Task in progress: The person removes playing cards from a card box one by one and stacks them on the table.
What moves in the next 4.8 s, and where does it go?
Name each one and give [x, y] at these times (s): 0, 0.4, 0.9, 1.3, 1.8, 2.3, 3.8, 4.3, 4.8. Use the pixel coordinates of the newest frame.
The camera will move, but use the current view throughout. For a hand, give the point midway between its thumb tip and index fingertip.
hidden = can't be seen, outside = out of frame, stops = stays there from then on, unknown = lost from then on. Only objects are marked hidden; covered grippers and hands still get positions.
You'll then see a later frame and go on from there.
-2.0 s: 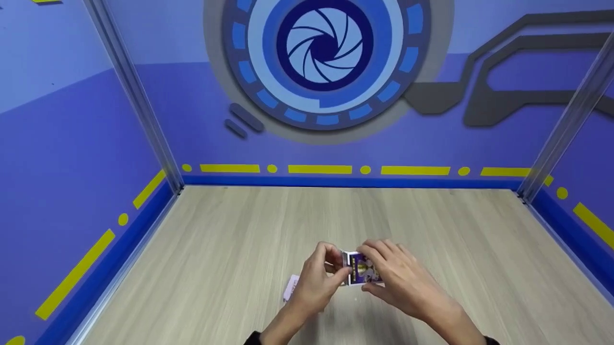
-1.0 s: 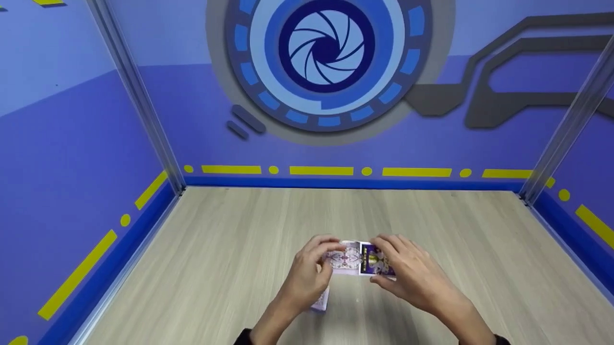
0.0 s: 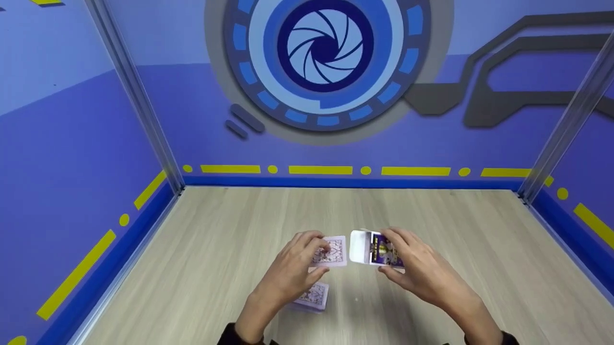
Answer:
purple card box: [386, 249] [399, 240] [405, 238] [405, 238] [404, 239] [403, 239] [397, 241] [378, 253] [364, 264]
pink-backed playing card: [326, 251] [313, 254] [308, 265] [310, 284] [313, 291] [314, 293] [305, 293] stops
left hand: [331, 262] [318, 256] [309, 267] [311, 287] [313, 294] [315, 297] [337, 256] [349, 264] [344, 268]
right hand: [383, 254] [397, 246] [403, 242] [403, 242] [402, 243] [401, 243] [396, 246] [376, 257] [363, 267]

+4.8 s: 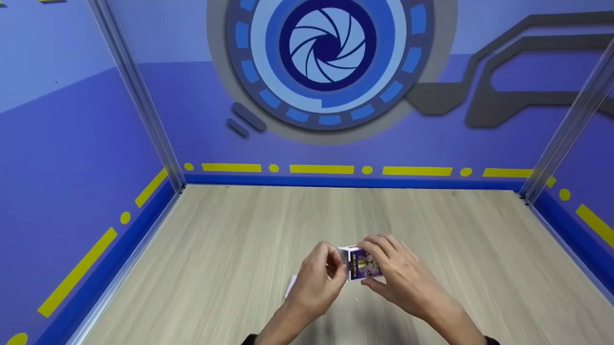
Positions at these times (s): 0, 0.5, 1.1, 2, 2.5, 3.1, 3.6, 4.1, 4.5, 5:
purple card box: [366, 264] [360, 269] [360, 269] [371, 258] [369, 261] [373, 257] [398, 241] [411, 236] stops
pink-backed playing card: hidden hidden [343, 269] [336, 257] [334, 262] [337, 258] [319, 258] [315, 280] [319, 290] [317, 294]
left hand: [346, 268] [342, 269] [342, 267] [333, 251] [341, 268] [341, 260] [323, 259] [315, 281] [317, 293] [312, 295]
right hand: [364, 267] [358, 273] [359, 273] [368, 262] [366, 266] [371, 262] [397, 246] [408, 240] stops

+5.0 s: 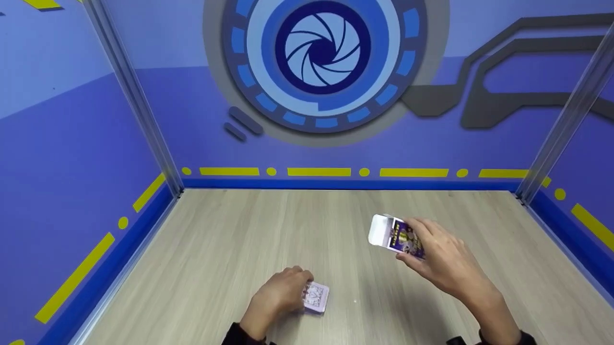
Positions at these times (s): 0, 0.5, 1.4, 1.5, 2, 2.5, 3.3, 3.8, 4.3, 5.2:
purple card box: [405, 238] [404, 239] [403, 239] [403, 240] [403, 240] [402, 238] [370, 259] [364, 266] [364, 268] [368, 262]
left hand: [310, 298] [310, 300] [320, 303] [319, 303] [322, 303] [325, 260] [349, 266] [345, 267] [347, 268] [339, 259]
right hand: [403, 242] [402, 243] [401, 244] [401, 245] [401, 245] [401, 244] [370, 262] [364, 271] [363, 272] [367, 267]

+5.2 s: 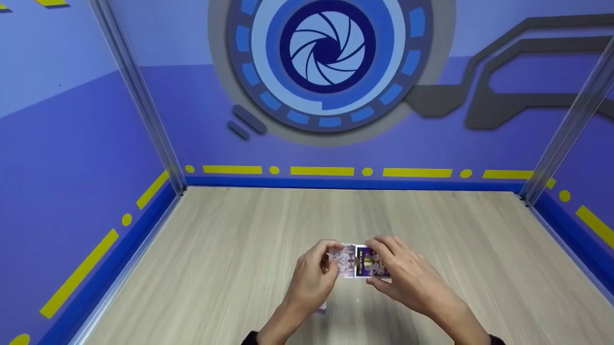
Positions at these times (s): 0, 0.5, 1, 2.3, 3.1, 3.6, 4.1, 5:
purple card box: [371, 262] [376, 258] [375, 259] [406, 240] stops
pink-backed playing card: [342, 261] [341, 256] [340, 258] [311, 279] [311, 292] [314, 294] [317, 298] [317, 298]
left hand: [342, 258] [345, 258] [347, 262] [316, 282] [315, 298] [318, 300] [322, 301] [322, 281]
right hand: [370, 267] [373, 263] [374, 263] [405, 245] stops

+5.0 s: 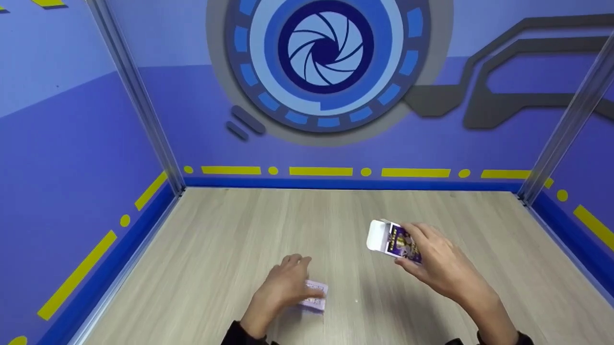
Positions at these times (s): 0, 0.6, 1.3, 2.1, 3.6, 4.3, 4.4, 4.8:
purple card box: [403, 242] [379, 253] [364, 264] [364, 265] [371, 260] [403, 239] stops
pink-backed playing card: hidden hidden hidden [341, 264] [336, 259] [320, 255] [316, 256] [312, 270]
left hand: [321, 282] [341, 260] [344, 261] [343, 263] [344, 269] [324, 258] [321, 260] [316, 272]
right hand: [400, 247] [379, 258] [362, 270] [362, 269] [370, 264] [402, 244] stops

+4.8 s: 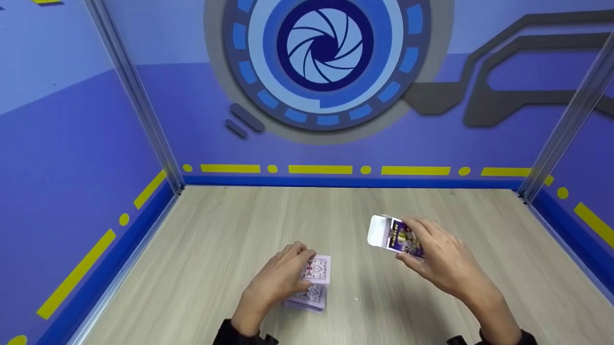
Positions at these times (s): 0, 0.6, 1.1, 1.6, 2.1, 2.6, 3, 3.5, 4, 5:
purple card box: [404, 238] [401, 241] [401, 240] [401, 240] [400, 241] [400, 240] [399, 241] [392, 245] [369, 259] [368, 259]
pink-backed playing card: [312, 268] [312, 283] [310, 288] [312, 289] [313, 295] stops
left hand: [316, 271] [312, 286] [310, 290] [310, 292] [320, 302] [320, 300] [322, 300] [334, 256] [348, 259] [338, 252]
right hand: [402, 242] [400, 245] [399, 245] [399, 245] [398, 246] [399, 246] [398, 247] [391, 250] [368, 263] [366, 264]

